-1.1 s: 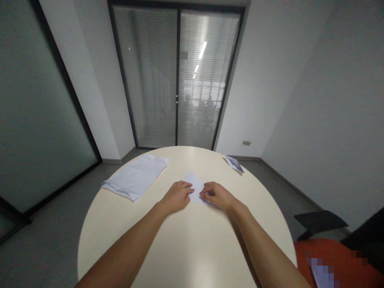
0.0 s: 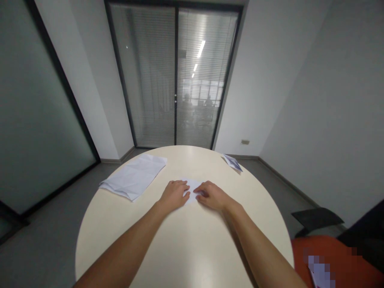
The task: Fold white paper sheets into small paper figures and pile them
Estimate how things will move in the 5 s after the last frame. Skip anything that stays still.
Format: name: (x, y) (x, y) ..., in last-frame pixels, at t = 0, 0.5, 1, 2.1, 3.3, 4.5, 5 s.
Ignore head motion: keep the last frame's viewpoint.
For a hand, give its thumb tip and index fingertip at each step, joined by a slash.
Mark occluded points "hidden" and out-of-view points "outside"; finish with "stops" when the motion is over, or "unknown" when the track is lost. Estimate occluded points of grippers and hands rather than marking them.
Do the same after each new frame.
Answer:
small white folded paper: (192, 190) (193, 193) (194, 193) (198, 199) (194, 194) (193, 189) (193, 190)
left hand: (189, 193)/(191, 190) (191, 194)/(195, 186) (193, 194)/(197, 193) (198, 204)/(201, 196) (197, 204)/(194, 188) (192, 199)/(190, 186) (192, 199)/(190, 186)
right hand: (200, 197)/(195, 193) (196, 197)/(192, 184) (198, 197)/(193, 184) (200, 191)/(193, 183) (203, 190)/(195, 187) (200, 199)/(199, 192) (207, 198)/(205, 193)

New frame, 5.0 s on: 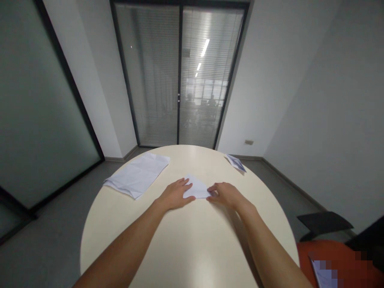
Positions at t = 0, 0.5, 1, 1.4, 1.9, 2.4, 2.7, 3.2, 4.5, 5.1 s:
left hand: (195, 198)/(193, 185) (196, 200)/(195, 186) (191, 203)/(192, 189) (188, 195)/(190, 187) (187, 188)/(187, 188) (182, 184)/(185, 181) (181, 186)/(186, 176) (186, 189)/(192, 189) (195, 193)/(194, 184) (192, 193)/(190, 182)
right hand: (210, 197)/(208, 193) (201, 202)/(199, 191) (202, 201)/(200, 192) (203, 197)/(203, 190) (203, 191)/(202, 193) (207, 185)/(209, 192) (209, 185)/(207, 186) (209, 185)/(204, 184) (197, 192)/(197, 181) (197, 192)/(195, 182)

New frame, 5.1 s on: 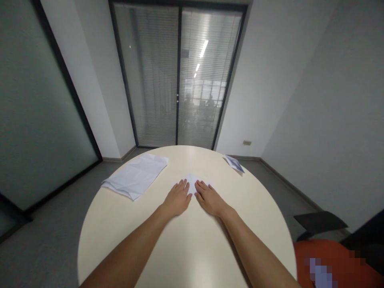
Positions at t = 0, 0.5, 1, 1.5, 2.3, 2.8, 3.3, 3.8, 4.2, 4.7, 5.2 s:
small white folded paper: (192, 185) (193, 185) (193, 187) (193, 184) (191, 189) (193, 188) (196, 184) (198, 182) (195, 181) (199, 191) (197, 196)
left hand: (191, 194)/(189, 184) (189, 193)/(182, 181) (180, 187)/(177, 175) (189, 193)/(188, 182) (193, 192)/(189, 184) (198, 203)/(194, 189) (194, 196)/(198, 194) (187, 183)/(188, 183) (182, 177)/(182, 174) (191, 193)/(194, 185) (199, 205)/(204, 203)
right hand: (196, 194)/(194, 184) (197, 193)/(203, 182) (198, 193)/(205, 182) (191, 197)/(192, 184) (199, 198)/(198, 203) (203, 194)/(199, 189) (204, 192)/(201, 184) (207, 183)/(206, 184) (211, 178)/(212, 171) (211, 184)/(211, 178) (201, 187)/(195, 183)

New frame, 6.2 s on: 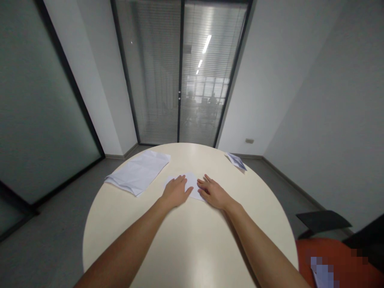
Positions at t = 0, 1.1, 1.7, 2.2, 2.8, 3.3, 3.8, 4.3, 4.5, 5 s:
small white folded paper: (192, 186) (194, 185) (198, 180) (199, 178) (199, 177) (199, 177) (199, 176) (198, 178) (197, 180) (194, 184)
left hand: (192, 187)/(188, 181) (198, 198)/(197, 186) (193, 191)/(195, 189) (194, 195)/(195, 191) (193, 189)/(196, 188) (192, 187)/(194, 187) (190, 187)/(194, 183) (193, 188)/(192, 189) (191, 187)/(189, 188) (189, 187)/(187, 180)
right hand: (199, 190)/(194, 189) (202, 189)/(200, 182) (203, 189)/(198, 185) (205, 189)/(200, 187) (202, 191)/(199, 190) (199, 188)/(198, 190) (199, 188)/(196, 182) (200, 189)/(197, 183) (199, 193)/(195, 186) (200, 198)/(194, 187)

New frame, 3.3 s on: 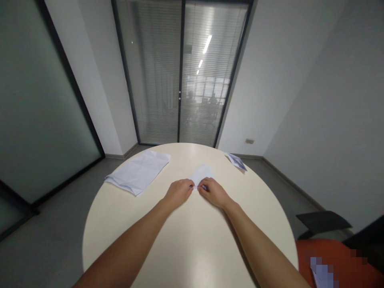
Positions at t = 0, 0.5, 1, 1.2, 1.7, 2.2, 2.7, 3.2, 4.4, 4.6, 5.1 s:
small white folded paper: (199, 177) (200, 176) (199, 178) (197, 180) (195, 184) (194, 183) (192, 182) stops
left hand: (192, 188)/(194, 187) (191, 187)/(194, 183) (194, 188)/(193, 189) (191, 187)/(190, 188) (190, 187)/(187, 181) (194, 190)/(191, 182) (190, 186)/(186, 178) (192, 189)/(183, 176) (192, 189)/(183, 177) (192, 190)/(184, 177) (191, 190)/(187, 178)
right hand: (200, 188)/(198, 190) (200, 189)/(196, 182) (201, 190)/(198, 183) (200, 193)/(196, 186) (200, 199)/(195, 187) (200, 199)/(194, 187) (203, 197)/(198, 187) (205, 196)/(197, 188) (207, 188)/(203, 189) stops

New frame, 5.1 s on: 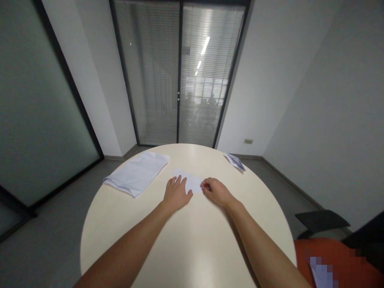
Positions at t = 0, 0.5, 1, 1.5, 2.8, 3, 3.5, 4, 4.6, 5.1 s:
small white folded paper: (190, 182) (190, 182) (191, 183) (192, 183) (193, 184) (193, 184) (195, 187) (196, 188) (205, 202) (208, 209)
left hand: (190, 190)/(186, 179) (197, 193)/(187, 178) stops
right hand: (205, 189)/(202, 188) (202, 193)/(199, 192) (203, 193)/(200, 192) (202, 196)/(199, 188) (202, 193)/(198, 187) (204, 195)/(200, 187) (202, 204)/(199, 188) (204, 200)/(200, 189) (205, 191)/(199, 181) (205, 189)/(197, 185)

